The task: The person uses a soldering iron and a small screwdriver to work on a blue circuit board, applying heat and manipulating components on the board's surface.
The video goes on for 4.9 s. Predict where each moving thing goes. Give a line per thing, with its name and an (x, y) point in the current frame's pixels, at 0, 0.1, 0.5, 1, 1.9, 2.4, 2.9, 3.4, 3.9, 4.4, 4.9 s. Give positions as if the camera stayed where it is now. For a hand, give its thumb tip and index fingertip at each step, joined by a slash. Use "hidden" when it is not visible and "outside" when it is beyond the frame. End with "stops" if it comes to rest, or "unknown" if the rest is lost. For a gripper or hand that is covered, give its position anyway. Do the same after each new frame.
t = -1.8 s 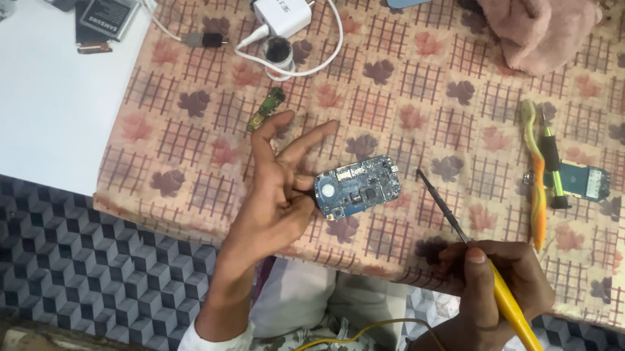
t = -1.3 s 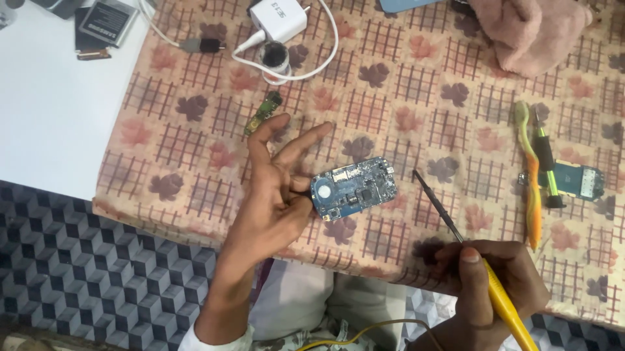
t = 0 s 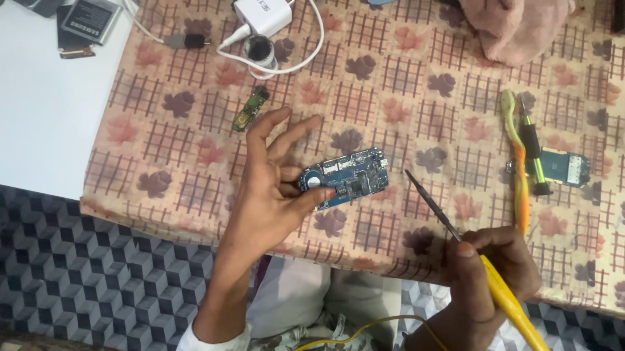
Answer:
yellow soldering iron: (487, 271) (491, 271) (520, 275) (493, 269) (460, 267) (452, 270) (452, 269) (451, 266) (449, 265) (454, 265) (439, 279)
left hand: (324, 191)/(286, 116) (324, 183)/(288, 110) (326, 185)/(297, 119) (320, 183)/(317, 136) (333, 194)/(337, 154) (338, 196)/(338, 157) (337, 196)/(339, 156) (337, 194)/(338, 155) (338, 193)/(337, 156) (336, 193)/(337, 157) (335, 196)/(337, 161)
right hand: (466, 244)/(467, 249) (468, 248)/(468, 251) (491, 243)/(494, 249) (472, 260)/(467, 256) (430, 255)/(439, 252) (419, 252)/(434, 246) (418, 249)/(434, 243) (418, 245)/(432, 240) (419, 242)/(433, 236) (418, 237)/(425, 236) (409, 255)/(414, 260)

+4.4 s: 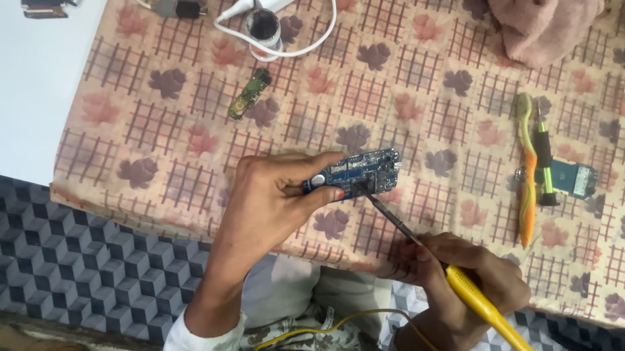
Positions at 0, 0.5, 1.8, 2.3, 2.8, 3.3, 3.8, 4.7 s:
blue circuit board with round white disc: (353, 175) (353, 178) (356, 181) (360, 178) (357, 173) (352, 161) (359, 163) (354, 165)
yellow soldering iron: (456, 278) (441, 293) (454, 281) (470, 272) (490, 278) (512, 276) (491, 268) (492, 263)
left hand: (335, 193)/(340, 153) (334, 196)/(338, 158) (335, 201)/(346, 157) (340, 196)/(349, 156) (343, 190)/(339, 139) (331, 179)/(330, 136) (333, 182)/(337, 142) (333, 179)/(335, 141)
right hand: (420, 246)/(427, 245) (410, 265)/(414, 270) (417, 258)/(416, 251) (441, 245)/(445, 239) (462, 256)/(478, 259) (492, 268)/(489, 254) (468, 254)/(473, 246) (473, 253)/(473, 244)

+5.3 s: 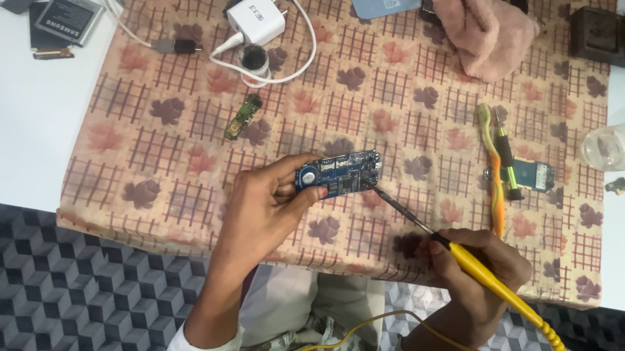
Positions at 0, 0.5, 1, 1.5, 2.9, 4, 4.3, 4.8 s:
yellow soldering iron: (459, 254) (455, 260) (458, 261) (453, 261) (443, 269) (448, 260) (455, 254) (486, 254)
right hand: (432, 245)/(439, 242) (423, 256)/(433, 252) (421, 248)/(431, 249) (427, 248)/(437, 236) (416, 251)/(418, 242) (426, 240)/(422, 230) (430, 235)/(429, 221) (465, 239)/(455, 230)

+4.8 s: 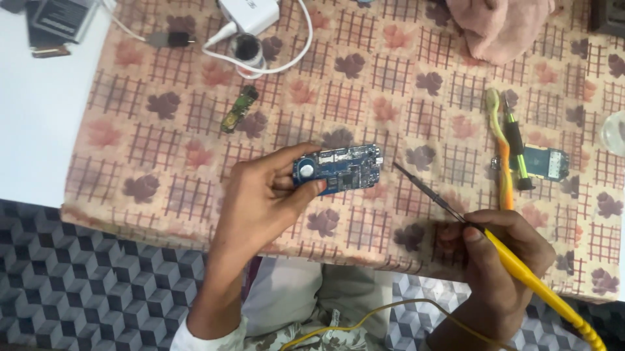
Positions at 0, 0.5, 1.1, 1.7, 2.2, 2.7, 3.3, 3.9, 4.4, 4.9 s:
blue circuit board with round white disc: (338, 169) (340, 192) (349, 238) (304, 188) (324, 163) (323, 172) (334, 151) (351, 207) (338, 180) (332, 170)
yellow soldering iron: (498, 249) (495, 255) (505, 277) (504, 276) (502, 265) (496, 252) (493, 252) (502, 252) (499, 256) (489, 255)
left hand: (318, 186)/(317, 144) (321, 209)/(327, 166) (308, 233)/(331, 228) (290, 209)/(283, 201) (313, 191)/(302, 179) (296, 198)/(298, 183) (305, 176)/(314, 153) (332, 182)/(334, 158) (309, 172)/(307, 151) (313, 177)/(305, 171)
right hand: (477, 233)/(466, 224) (473, 241)/(474, 229) (515, 263)/(487, 249) (502, 252)/(494, 241) (493, 238)/(489, 230) (492, 235)/(482, 226) (494, 233)/(484, 224) (492, 235)/(483, 228) (483, 236)/(478, 230) (463, 249)/(480, 233)

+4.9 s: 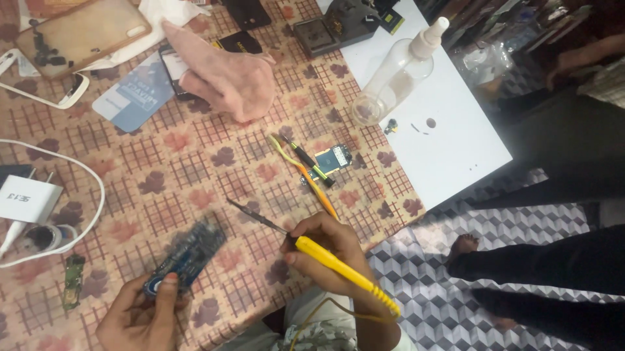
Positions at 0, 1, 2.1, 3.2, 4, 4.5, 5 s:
blue circuit board with round white disc: (187, 257) (178, 275) (182, 276) (192, 296) (193, 299) stops
yellow soldering iron: (311, 249) (298, 254) (303, 257) (292, 192) (300, 201) stops
small green and black screwdriver: (308, 161) (308, 161) (308, 161) (310, 168) (356, 245) (289, 270) (299, 285)
left hand: (171, 277)/(163, 275) (171, 282)/(167, 279) (171, 283)/(167, 287) (187, 293)/(164, 268) (179, 282)/(165, 257) (175, 288)/(172, 263) (187, 285)/(178, 266)
right hand: (293, 258)/(299, 238) (280, 260)/(277, 253) (286, 253)/(290, 255) (301, 196)/(291, 163) (328, 271)/(318, 243) (258, 280)/(245, 268) (250, 301)/(246, 294)

